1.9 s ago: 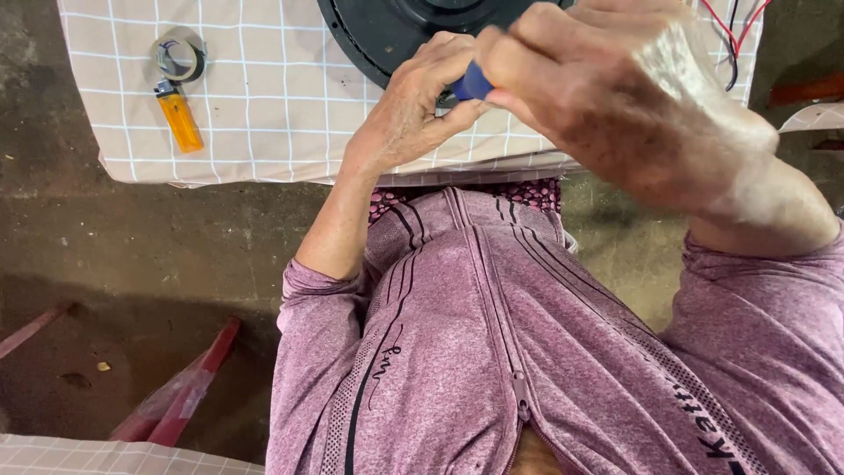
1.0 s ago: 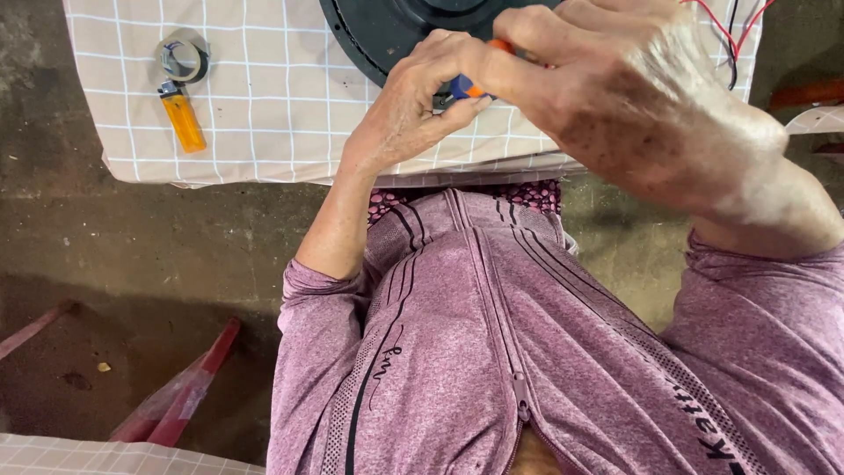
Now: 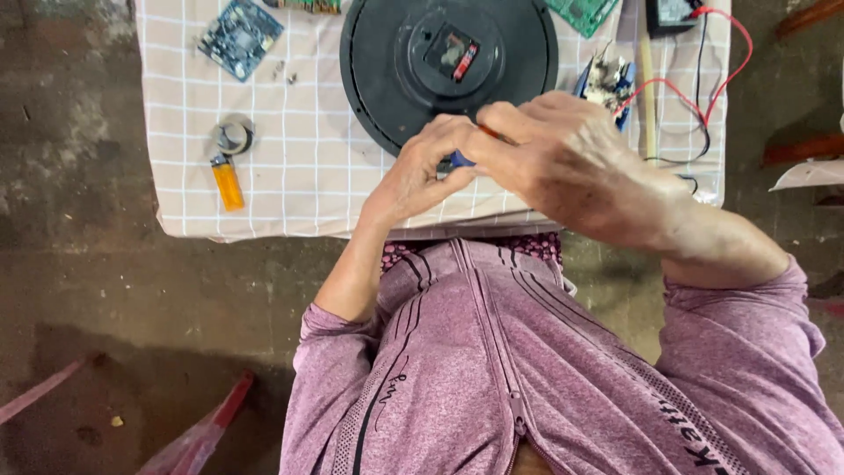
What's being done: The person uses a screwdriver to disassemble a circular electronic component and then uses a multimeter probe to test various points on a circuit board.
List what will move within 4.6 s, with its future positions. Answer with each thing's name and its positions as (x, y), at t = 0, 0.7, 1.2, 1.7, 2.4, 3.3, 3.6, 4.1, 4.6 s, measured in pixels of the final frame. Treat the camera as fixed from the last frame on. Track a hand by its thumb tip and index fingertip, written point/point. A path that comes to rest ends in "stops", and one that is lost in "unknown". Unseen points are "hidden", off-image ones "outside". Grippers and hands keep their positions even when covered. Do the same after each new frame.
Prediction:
blue and orange screwdriver: (459, 158) (457, 168) (463, 155) (467, 143) (465, 151) (465, 157) (470, 157) (460, 159) (469, 145)
left hand: (475, 170)/(482, 146) (479, 171)/(482, 158) (481, 169)/(480, 159) (482, 162)/(488, 148) (477, 168)/(485, 138) (479, 172)/(483, 144) (476, 177)/(485, 133) (476, 167)/(479, 147) (471, 157)/(481, 126)
right hand: (486, 139)/(478, 142) (475, 176)/(466, 161) (476, 169)/(469, 144) (465, 159)/(480, 128) (458, 161)/(492, 140) (460, 169)/(461, 131) (455, 174)/(477, 138) (478, 156)/(451, 131) (496, 114)/(470, 123)

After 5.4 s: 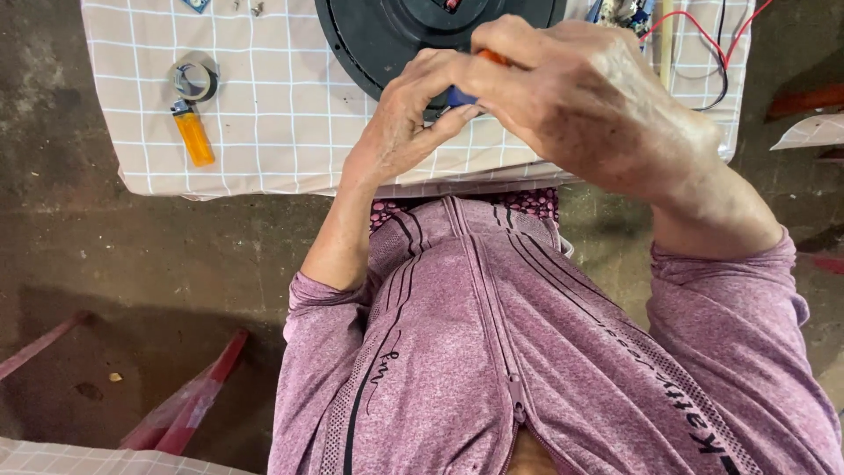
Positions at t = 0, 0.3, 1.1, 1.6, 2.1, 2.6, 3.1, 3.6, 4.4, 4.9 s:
blue and orange screwdriver: (460, 95) (494, 68) (417, 128) (325, 101) (322, 89) (326, 83) stops
red multimeter probe: hidden (538, 91) (538, 91) (538, 91) (538, 91) (538, 91) (538, 91) (538, 91) (561, 92) (717, 72)
left hand: (478, 108)/(483, 78) (456, 101)/(456, 49) (422, 131)/(424, 102) (339, 95)/(319, 80) (333, 88)/(312, 74) (338, 114)/(314, 83) (340, 103)/(304, 74) (473, 118)/(479, 93) (520, 87)/(525, 69) (583, 34)/(604, 4)
right hand: (474, 79)/(459, 69) (508, 57)/(561, 49) (484, 144)/(473, 122) (460, 163)/(451, 140) (464, 162)/(454, 144) (469, 175)/(460, 160) (607, 102)/(603, 113) (589, 98)/(584, 99) (553, 121)/(559, 116) (700, 93)/(701, 91)

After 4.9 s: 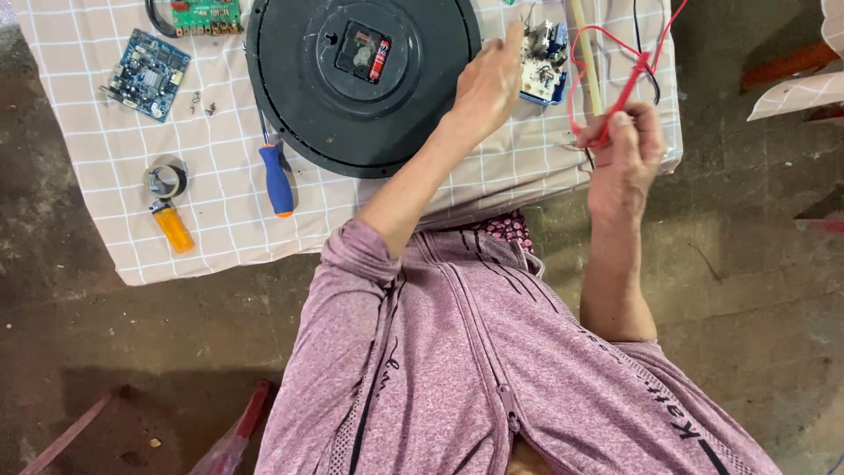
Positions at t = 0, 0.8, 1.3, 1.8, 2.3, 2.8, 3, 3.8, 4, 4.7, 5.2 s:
red multimeter probe: (625, 95) (636, 75) (525, 86) (396, 98) (476, 159) (454, 181) (443, 189) (420, 196) (420, 198) (420, 214) (422, 206)
beige circuit board in blue casing: (542, 62) (522, 54) (446, 117) (406, 154) (383, 175) (369, 190) (365, 192) (358, 209) stops
left hand: (506, 72)/(519, 44) (481, 69)/(490, 8) (405, 143)/(381, 90) (379, 149)/(389, 128) (349, 173)/(358, 140) (344, 186)/(344, 150) (340, 189)/(340, 146) (348, 206)/(341, 178) (350, 207)/(342, 177) (354, 201)/(346, 178) (353, 196)/(348, 176)
right hand: (616, 115)/(616, 113) (639, 102)/(640, 88) (481, 110)/(470, 87) (442, 146)/(422, 121) (488, 168)/(484, 147) (464, 183)/(463, 167) (459, 190)/(455, 177) (442, 201)/(433, 185) (441, 204)/(435, 187) (444, 218)/(434, 204) (444, 212)/(434, 197)

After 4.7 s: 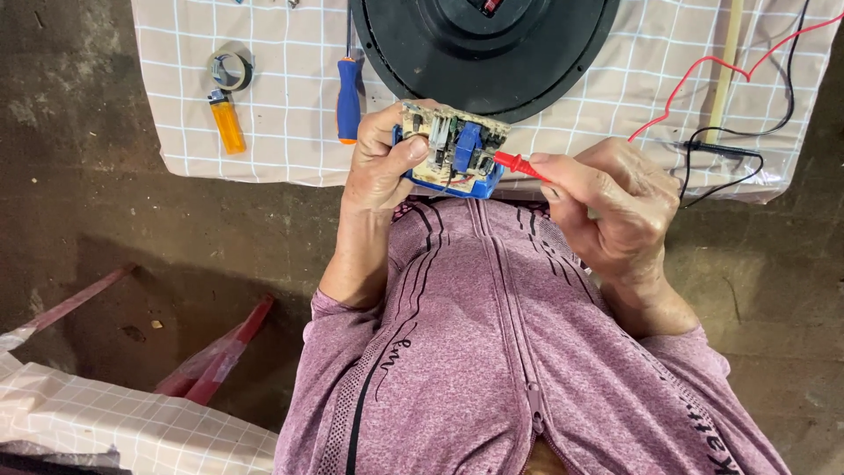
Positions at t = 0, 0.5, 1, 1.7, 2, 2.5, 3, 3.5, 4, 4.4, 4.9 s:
red multimeter probe: (527, 168) (533, 160) (535, 160) (533, 157) (540, 152) (536, 152) (537, 152) (540, 162) (540, 162) (543, 165) (553, 166)
beige circuit board in blue casing: (450, 150) (450, 146) (460, 151) (462, 151) (460, 150) (464, 148) (464, 149) (459, 153) (465, 159) stops
left hand: (439, 135)/(439, 106) (439, 129)/(442, 104) (434, 132)/(449, 99) (440, 131)/(456, 96) (435, 127)/(443, 92) (439, 130)/(448, 93) (443, 130)/(458, 96) (443, 143)/(452, 122) (451, 136)/(460, 111) stops
right hand: (546, 180)/(538, 161) (551, 173)/(540, 153) (559, 160)/(544, 154) (555, 158)/(542, 147) (564, 156)/(547, 142) (563, 155)/(543, 147) (560, 157)/(545, 145) (553, 165)/(541, 150) (554, 170)/(549, 155) (562, 175)/(556, 163) (583, 176)/(574, 168)

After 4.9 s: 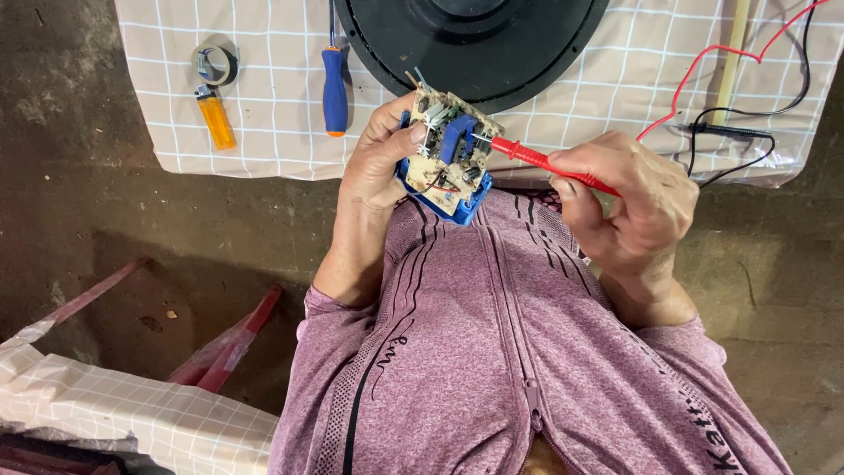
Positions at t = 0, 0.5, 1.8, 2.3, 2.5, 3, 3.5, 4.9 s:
red multimeter probe: (535, 158) (528, 160) (532, 148) (533, 139) (535, 128) (537, 141) (533, 144) (499, 160)
beige circuit board in blue casing: (448, 152) (449, 147) (442, 157) (446, 152) (453, 149) (449, 131) (450, 122) (456, 136)
left hand: (427, 132)/(444, 105) (425, 134)/(434, 106) (430, 146)/(437, 119) (438, 145)/(446, 113) (442, 143)/(451, 114) (423, 117)/(417, 80) (419, 113)/(423, 84) (425, 134)/(416, 107)
right hand: (566, 169)/(558, 160) (559, 163)/(547, 158) (558, 156)/(546, 143) (553, 149)/(540, 131) (558, 140)/(547, 123) (573, 152)/(561, 142) (567, 159)/(552, 144) (530, 183)/(516, 159)

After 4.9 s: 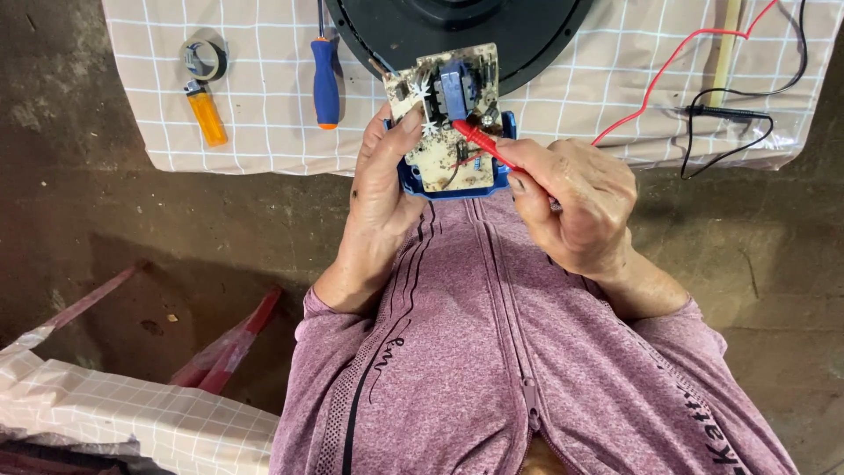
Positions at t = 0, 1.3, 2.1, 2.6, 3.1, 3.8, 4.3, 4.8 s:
red multimeter probe: (489, 144) (498, 133) (494, 126) (497, 134) (487, 130) (501, 135) (528, 109) (513, 119)
beige circuit board in blue casing: (447, 124) (433, 107) (433, 107) (432, 105) (434, 105) (428, 100) (428, 107) (436, 118)
left hand: (415, 122)/(406, 96) (399, 103)/(397, 82) (403, 115)/(389, 81) (397, 113)/(385, 81) (404, 117)/(390, 85) (397, 113)/(383, 75) (390, 115)/(376, 84) (391, 132)/(378, 99)
right hand: (520, 166)/(506, 143) (529, 170)/(514, 145) (522, 156)/(506, 131) (528, 161)/(513, 140) (516, 159)/(501, 134) (530, 164)/(515, 143) (557, 128)/(545, 116) (543, 136)/(533, 122)

